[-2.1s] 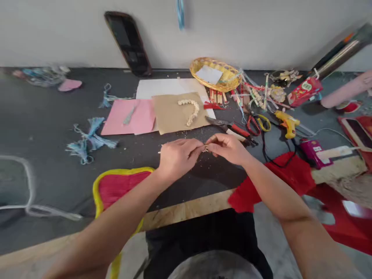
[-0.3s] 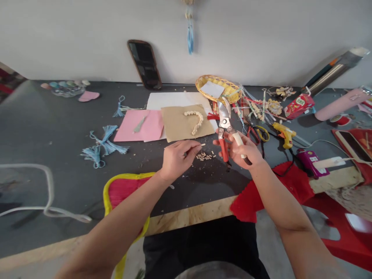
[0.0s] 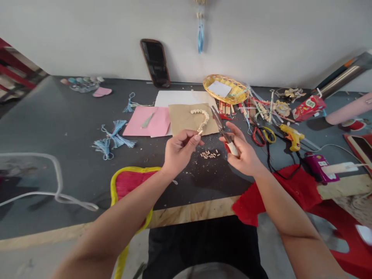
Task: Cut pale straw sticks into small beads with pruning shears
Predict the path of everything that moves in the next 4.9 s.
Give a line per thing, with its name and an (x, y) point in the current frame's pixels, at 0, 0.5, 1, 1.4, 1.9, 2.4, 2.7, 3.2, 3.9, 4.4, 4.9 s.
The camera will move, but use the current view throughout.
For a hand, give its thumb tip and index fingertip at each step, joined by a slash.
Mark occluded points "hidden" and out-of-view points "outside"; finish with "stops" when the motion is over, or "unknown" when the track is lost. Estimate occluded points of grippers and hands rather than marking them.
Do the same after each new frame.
pruning shears with red and white handles: (225, 134) (217, 136) (215, 137) (215, 139) (216, 141) (216, 141) (216, 140) (217, 140) (222, 136) stops
pale straw stick: (195, 138) (196, 137) (200, 137) (201, 137) (201, 139) (203, 142) stops
left hand: (199, 136)/(200, 138) (202, 136)/(201, 137) (203, 139)/(203, 143) (204, 139)/(203, 145) (207, 142)/(204, 150) (208, 144)/(203, 154) (207, 143)/(203, 153) (208, 143)/(205, 151) (206, 142)/(203, 147) (206, 142)/(203, 147) (206, 145)/(202, 150)
right hand: (230, 153)/(220, 141) (228, 154)/(218, 145) (227, 153)/(218, 144) (224, 153)/(218, 141) (223, 152)/(219, 134) (221, 151)/(219, 131) (221, 151)/(219, 132) (225, 149)/(222, 131) stops

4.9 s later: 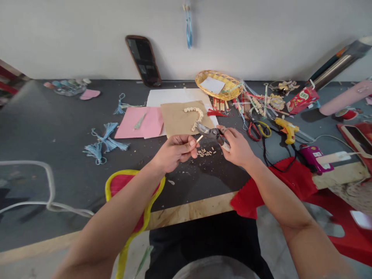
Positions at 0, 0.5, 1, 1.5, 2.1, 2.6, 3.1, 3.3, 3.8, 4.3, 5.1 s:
pruning shears with red and white handles: (216, 134) (216, 132) (217, 135) (220, 134) (229, 130) stops
pale straw stick: (198, 140) (196, 139) (198, 143) (193, 137) (198, 138) (204, 149) (189, 154) (189, 154) (187, 151) (186, 146) (185, 149)
left hand: (200, 143)/(195, 149) (199, 140)/(197, 146) (201, 144)/(196, 151) (192, 144)/(191, 149) (199, 140)/(199, 144) (203, 150)/(205, 150) (206, 151)/(203, 154) (206, 152)/(203, 155) (203, 145)/(202, 147) (198, 143)/(199, 143) (196, 148)/(199, 148)
right hand: (222, 145)/(216, 127) (221, 143)/(217, 125) (224, 145)/(217, 128) (226, 141)/(220, 124) (227, 136)/(231, 125) (210, 151)/(211, 153) (209, 149)/(210, 152) (209, 149)/(210, 153) (219, 138)/(218, 141) (217, 146)/(210, 148) (217, 149)/(213, 147)

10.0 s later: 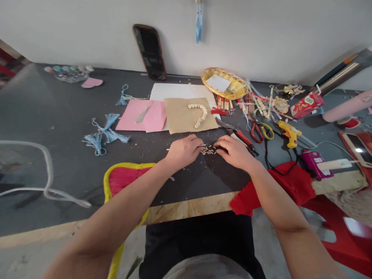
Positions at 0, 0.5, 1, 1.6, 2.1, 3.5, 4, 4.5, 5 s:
pale straw stick: (188, 147) (188, 147) (189, 147) (188, 147) (210, 144) (205, 145) (204, 145) (207, 148) (197, 141)
left hand: (201, 147)/(202, 147) (201, 146)/(202, 146) (201, 147)/(202, 147) (200, 147)/(202, 146) (207, 146)/(211, 146) (161, 192)/(158, 175) (146, 187)/(149, 169) (202, 146)/(206, 141) (192, 143)/(197, 143)
right hand: (217, 150)/(213, 148) (217, 150)/(213, 147) (217, 150)/(214, 148) (223, 138)/(235, 148) (212, 152)/(211, 149) (222, 142)/(221, 144) (221, 142)/(220, 143) (218, 146)/(219, 148) (223, 140)/(217, 137)

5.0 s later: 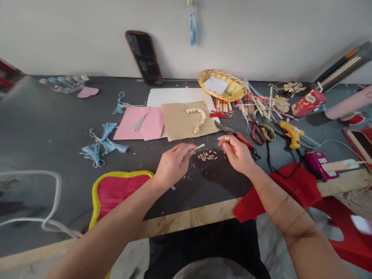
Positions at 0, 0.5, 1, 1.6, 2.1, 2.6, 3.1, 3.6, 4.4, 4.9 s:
pale straw stick: (196, 148) (199, 155) (201, 157) (199, 155) (200, 156) (199, 155) (198, 154) (197, 155) (195, 153) (194, 151)
left hand: (191, 151)/(197, 150) (195, 156)/(196, 156) (198, 159)/(199, 159) (197, 156)/(198, 155) (197, 157)/(199, 157) (196, 156)/(198, 156) (195, 155)/(197, 155) (196, 157)/(198, 157) (194, 154)/(196, 154) (193, 152)/(195, 152)
right hand: (223, 145)/(217, 143) (218, 155)/(210, 156) (215, 156)/(213, 158) (217, 150)/(224, 158) (263, 125)/(252, 137) (275, 119)/(271, 121) (258, 134)/(259, 127) (259, 133)/(257, 126) (253, 131)/(250, 126) (232, 142)/(234, 144)

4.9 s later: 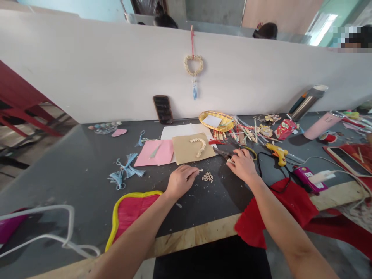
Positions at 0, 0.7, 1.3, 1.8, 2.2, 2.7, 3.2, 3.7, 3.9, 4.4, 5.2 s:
pruning shears with red and white handles: (228, 156) (230, 147) (217, 158) (223, 153) (224, 155) (223, 154) (233, 160) stops
pale straw stick: (198, 171) (194, 168) (188, 162) (194, 168) (196, 171) (192, 176) (196, 178) (196, 185) (198, 182) (186, 181) (192, 180)
left hand: (197, 171)/(199, 172) (195, 169)/(198, 169) (190, 162)/(192, 160) (196, 169)/(198, 167) (198, 172)/(200, 170) (204, 178)/(206, 175) (198, 179)/(200, 178) (194, 192)/(198, 183) (195, 186)/(199, 179) (199, 178)/(203, 175) (200, 165)/(201, 165)
right hand: (229, 162)/(231, 164) (230, 164)/(225, 154) (225, 168)/(219, 165) (226, 163)/(224, 160) (223, 165)/(225, 160) (224, 162)/(223, 157) (211, 172)/(209, 173) (215, 171)/(213, 170) (227, 177)/(222, 172) (222, 169)/(218, 167) (222, 169)/(219, 169)

